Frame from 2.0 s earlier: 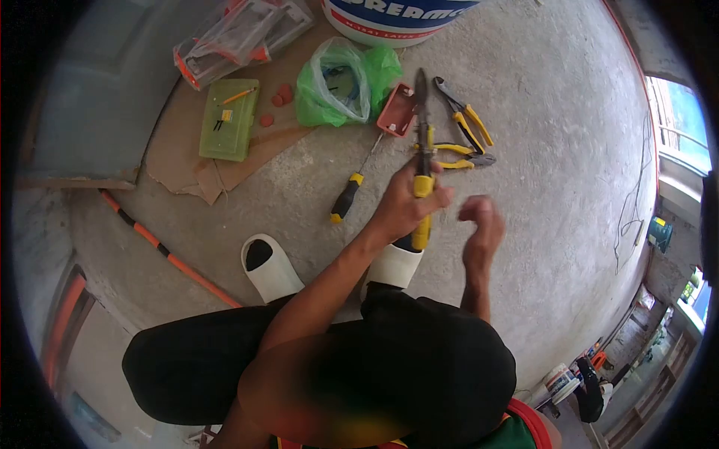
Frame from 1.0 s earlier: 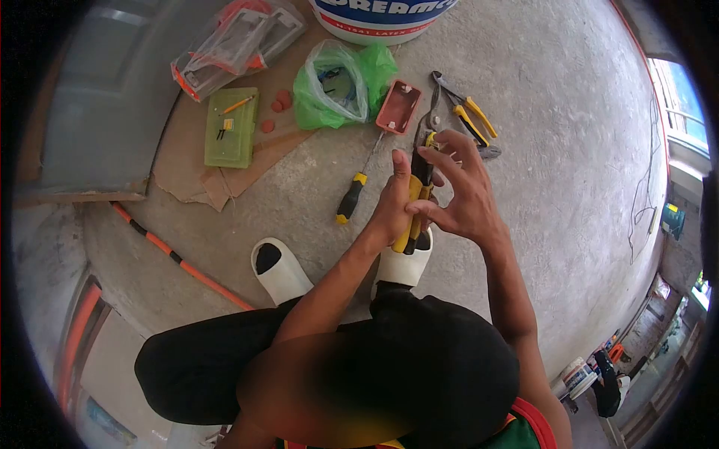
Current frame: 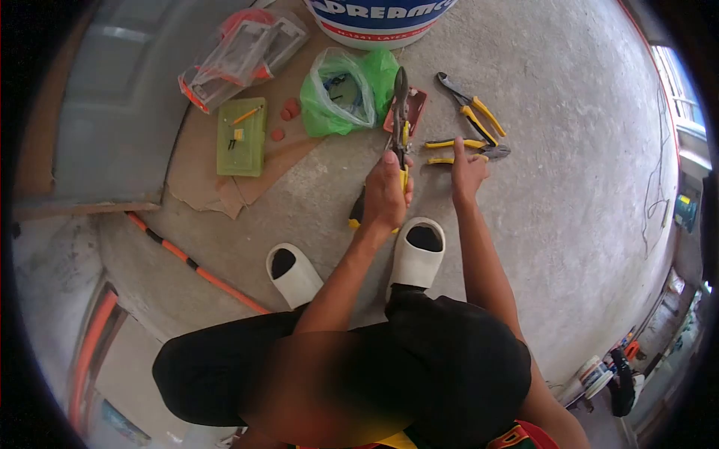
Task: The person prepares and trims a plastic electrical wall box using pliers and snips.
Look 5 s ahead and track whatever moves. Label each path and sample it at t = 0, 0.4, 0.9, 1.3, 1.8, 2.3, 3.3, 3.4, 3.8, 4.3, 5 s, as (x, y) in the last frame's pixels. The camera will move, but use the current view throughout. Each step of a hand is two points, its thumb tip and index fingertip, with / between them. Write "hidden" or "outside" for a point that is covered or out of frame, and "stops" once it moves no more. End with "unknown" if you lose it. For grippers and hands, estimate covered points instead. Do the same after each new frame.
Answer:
yellow and black tin snips: (401, 137) (412, 140) (393, 136) (392, 141) (407, 145) (386, 141) (444, 153) (452, 160) (471, 158) (426, 164) (381, 186)
yellow-handled combination pliers: (472, 150) (484, 155) (465, 238) (447, 229) (452, 225) (474, 192) (488, 194) stops
left hand: (386, 152)/(411, 166) (388, 154)/(425, 167) (362, 145)/(400, 160) (362, 149)/(386, 183) (378, 153)/(387, 192) (394, 171)/(399, 162) (435, 168)/(419, 162) (436, 172)/(424, 170) (456, 181)/(436, 132) (322, 228)/(318, 204) (316, 246)/(320, 231)
right hand: (453, 142)/(463, 161) (456, 163)/(469, 166) (483, 288)/(464, 259) (463, 283)/(439, 261) (462, 276)/(451, 262) (486, 225)/(486, 204) (435, 218)/(444, 212) (437, 230)/(439, 214) (460, 231)/(432, 161) (416, 245)/(372, 173) (365, 262)/(331, 216)

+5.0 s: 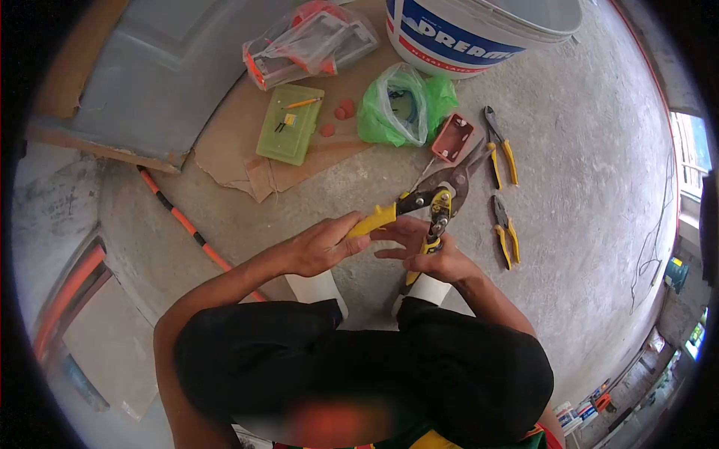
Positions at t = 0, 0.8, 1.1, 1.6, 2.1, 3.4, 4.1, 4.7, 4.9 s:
yellow and black tin snips: (438, 200) (414, 192) (417, 181) (392, 178) (390, 182) (487, 196) (488, 260) (477, 256) (482, 254)
orange plastic electrical wall box: (452, 138) (452, 138) (452, 138) (452, 138) (452, 138) (452, 138) (458, 159) (299, 189) (286, 195)
left hand: (369, 242)/(366, 230) (358, 224)/(359, 244) (350, 214)/(356, 234) (339, 210)/(353, 231) (373, 236)/(380, 221) (392, 169)/(372, 160) (437, 181)/(451, 137) (275, 221)/(293, 157) (271, 227)/(274, 160)
right hand: (410, 266)/(385, 217) (407, 243)/(420, 258) (416, 245)/(414, 238) (402, 244)/(355, 186) (367, 217)/(369, 196) (471, 249)/(459, 185) (489, 297)/(468, 263) (490, 309)/(455, 267) (489, 306)/(460, 260)

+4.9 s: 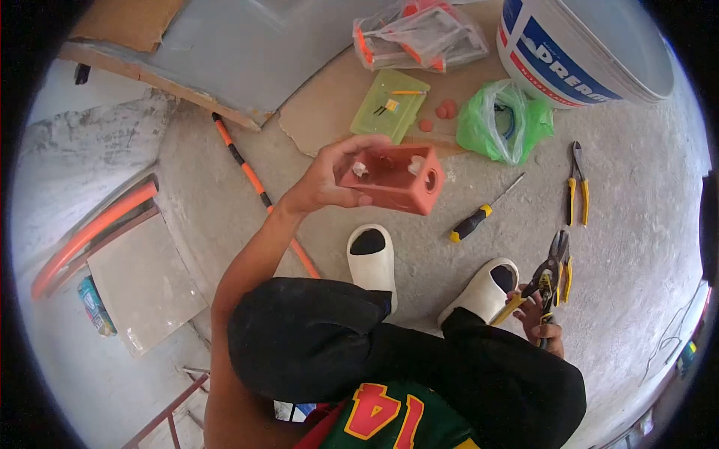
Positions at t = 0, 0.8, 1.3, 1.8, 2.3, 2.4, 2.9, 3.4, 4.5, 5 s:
yellow and black tin snips: (545, 283) (549, 267) (542, 260) (521, 230) (493, 248) (489, 250) (442, 260) (431, 253) (432, 243) (431, 240)
orange plastic electrical wall box: (393, 177) (414, 193) (401, 182) (452, 220) (430, 204) (407, 180) (324, 172) (326, 204) (354, 190) (370, 198)
left hand: (371, 205)/(386, 140) (393, 224)/(383, 157) (383, 211)/(387, 148) (436, 199)/(448, 202) (411, 182)/(442, 176) (378, 156)/(413, 134) (276, 249)/(331, 94) (350, 311)/(318, 138) (355, 273)/(336, 126) (383, 273)/(351, 139)
right hand: (537, 334)/(522, 284) (530, 312)/(532, 261) (522, 308)/(526, 257) (507, 293)/(485, 227) (474, 303)/(472, 249) (471, 303)/(468, 251) (443, 307)/(436, 258) (429, 299)/(434, 236) (437, 281)/(446, 235) (437, 275)/(442, 250)

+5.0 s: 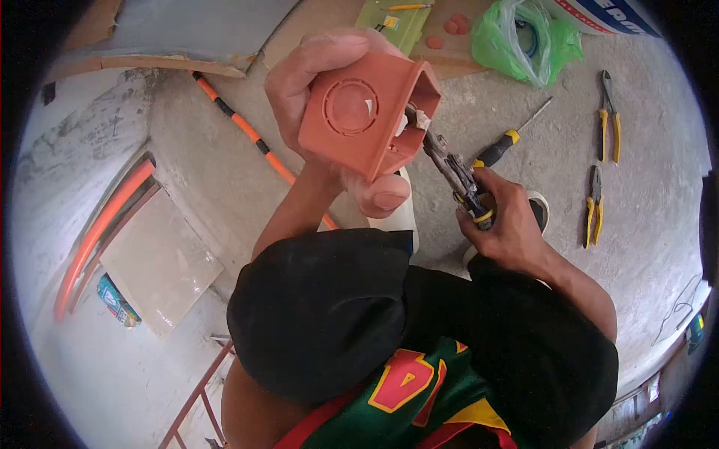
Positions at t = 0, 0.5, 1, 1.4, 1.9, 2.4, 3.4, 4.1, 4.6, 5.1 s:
yellow and black tin snips: (455, 172) (453, 178) (460, 181) (461, 188) (465, 197) (466, 200) (465, 207) (482, 178) (478, 210) (448, 192)
orange plastic electrical wall box: (368, 116) (377, 116) (357, 115) (352, 132) (363, 145) (360, 145) (362, 156) (334, 131) (340, 136) (387, 131)
left hand: (401, 230)/(327, 34) (398, 232)/(338, 43) (344, 225)/(307, 37) (347, 264)/(299, 36) (360, 269)/(332, 43) (346, 277)/(324, 57) (347, 276)/(342, 80) (333, 257)/(286, 49) (333, 264)/(301, 48) (357, 115)/(361, 49)
right hand: (465, 214)/(470, 184) (469, 214)/(473, 192) (480, 229)/(477, 176) (481, 233)/(472, 181) (485, 244)/(473, 190) (489, 251)/(477, 193) (497, 253)/(473, 210) (501, 246)/(493, 222) (507, 273)/(499, 258) (469, 250)/(455, 214)

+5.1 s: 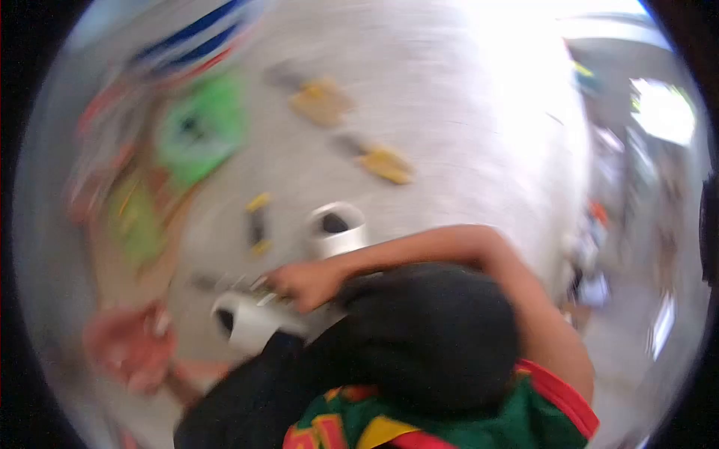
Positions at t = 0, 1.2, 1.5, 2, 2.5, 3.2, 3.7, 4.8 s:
yellow and black tin snips: (253, 287) (258, 150) (267, 152) (267, 152) hidden hidden hidden hidden
orange plastic electrical wall box: (133, 342) (210, 232) (213, 231) (213, 231) hidden hidden hidden hidden
left hand: (132, 334)/(114, 283) (173, 229)/(162, 212) (125, 284)/(123, 269) unknown
right hand: (299, 309)/(267, 299) (284, 168)/(280, 155) (410, 228)/(405, 215) (599, 377)/(590, 373) (627, 336)/(620, 337) (582, 342)/(579, 340) (604, 327)/(603, 327) (601, 320)/(600, 320)

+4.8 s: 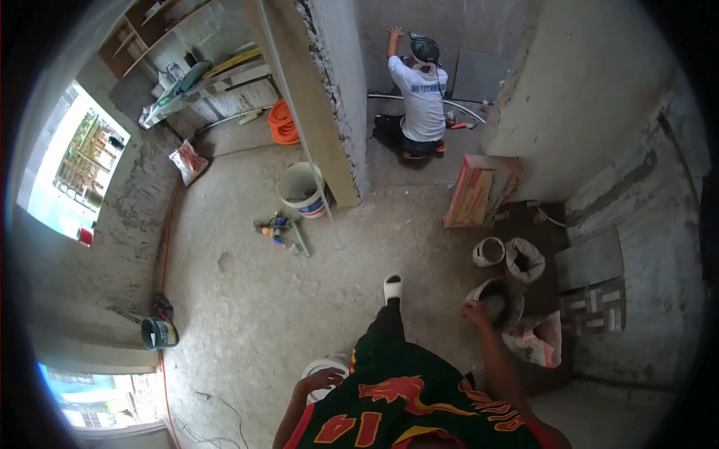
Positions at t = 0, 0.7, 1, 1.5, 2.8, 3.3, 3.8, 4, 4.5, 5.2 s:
left hand: (340, 381)/(345, 373) (372, 150)/(367, 148) (389, 115)/(385, 115) (392, 71)/(392, 72) (444, 16)/(443, 18) unknown
right hand: (462, 308)/(461, 310) (454, 192)/(454, 196) (446, 114)/(445, 117) (458, 44)/(458, 46) outside unknown

